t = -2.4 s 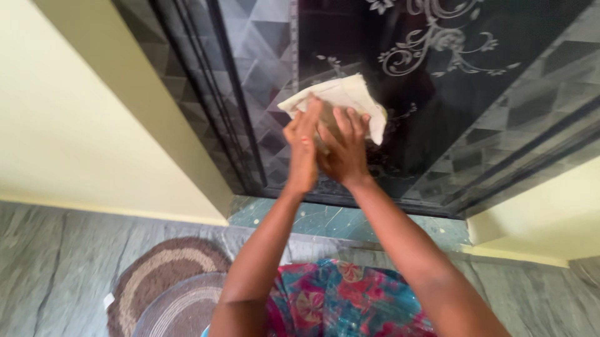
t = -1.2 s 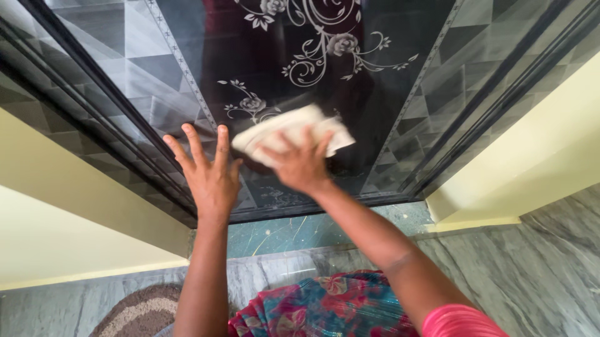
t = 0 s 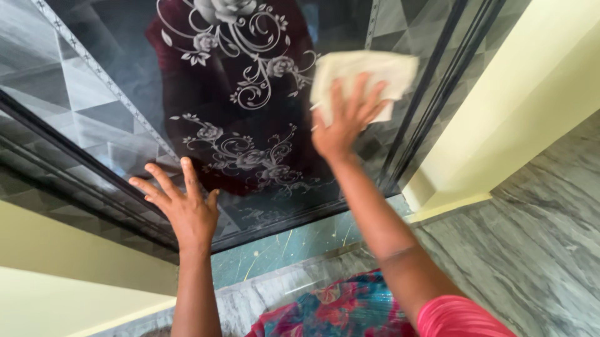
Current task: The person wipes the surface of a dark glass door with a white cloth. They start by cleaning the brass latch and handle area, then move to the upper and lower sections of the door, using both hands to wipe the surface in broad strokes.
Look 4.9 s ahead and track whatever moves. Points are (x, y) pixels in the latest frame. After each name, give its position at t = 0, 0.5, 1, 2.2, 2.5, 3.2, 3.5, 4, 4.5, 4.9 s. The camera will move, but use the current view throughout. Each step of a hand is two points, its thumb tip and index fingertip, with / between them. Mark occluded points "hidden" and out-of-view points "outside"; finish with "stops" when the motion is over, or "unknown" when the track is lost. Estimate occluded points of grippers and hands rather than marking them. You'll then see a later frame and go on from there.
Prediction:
white cloth: (363, 84) (483, 61) (369, 65) (109, 111) (25, 125) (255, 223) (335, 161) (315, 123) (360, 121) (396, 169)
left hand: (219, 193)/(187, 157) (219, 188)/(182, 152) (222, 187)/(187, 151) (199, 189)/(172, 160) (134, 197)/(96, 190) (172, 195)/(133, 183) (202, 189)/(162, 168) (228, 175)/(188, 157) (253, 181)/(203, 151) (253, 185)/(201, 160)
right hand: (319, 105)/(337, 81) (424, 79)/(456, 55) (329, 102)/(348, 74) unknown

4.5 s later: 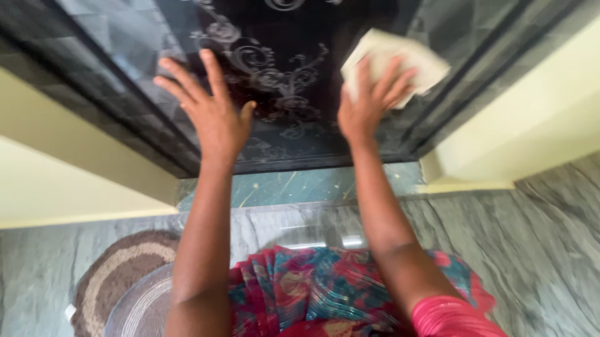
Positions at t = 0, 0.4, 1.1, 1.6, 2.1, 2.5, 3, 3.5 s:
white cloth: (394, 67) (415, 137) (461, 79) (384, 147) (419, 89) (422, 149) (330, 158) (455, 97)
left hand: (256, 106)/(204, 52) (256, 111)/(201, 61) (252, 107)/(204, 57) (253, 109)/(206, 60) (254, 107)/(205, 60) (254, 108)/(206, 61) (254, 111)/(206, 67) (257, 113)/(209, 59)
right hand: (348, 92)/(364, 68) (412, 126)/(425, 130) (412, 77)/(453, 68) (390, 134)/(370, 130) (381, 83)/(429, 85) (425, 136)/(420, 146) (361, 146)/(339, 143) (432, 97)/(455, 88)

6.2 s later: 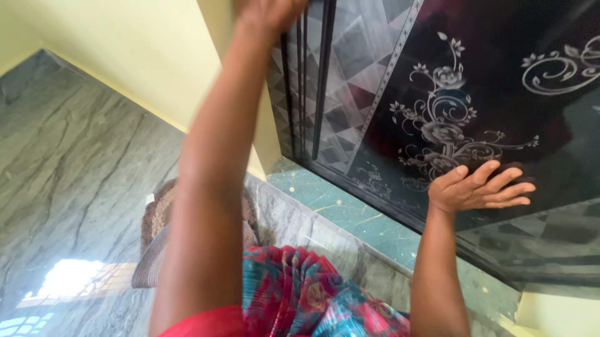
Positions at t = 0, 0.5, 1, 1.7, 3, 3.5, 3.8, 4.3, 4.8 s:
white cloth: hidden (296, 121) (340, 173) (447, 158) (523, 238) (430, 213) outside (500, 273) (596, 291)
right hand: (467, 168)/(497, 160) (460, 172)/(490, 165) (455, 164)/(487, 156) (412, 168)/(422, 150) (502, 209)/(535, 234) (472, 231)/(438, 206) outside (525, 278)/(510, 273) outside

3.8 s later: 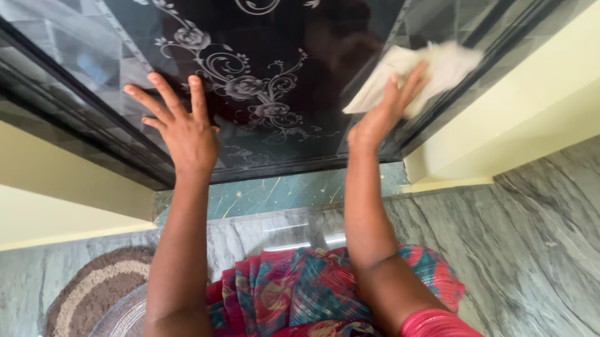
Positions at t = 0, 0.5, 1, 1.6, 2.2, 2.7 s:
white cloth: (415, 77) (382, 147) (430, 113) (416, 139) (425, 92) (359, 86)
left hand: (218, 124)/(196, 74) (217, 121)/(197, 75) (214, 121)/(196, 78) (219, 117)/(196, 75) (225, 121)/(210, 75) (222, 123)/(205, 74)
right hand: (397, 83)/(423, 74) (395, 138)/(390, 141) (441, 105)/(439, 99) (422, 133)/(434, 142) (401, 93)/(436, 91) (333, 93)/(363, 83)

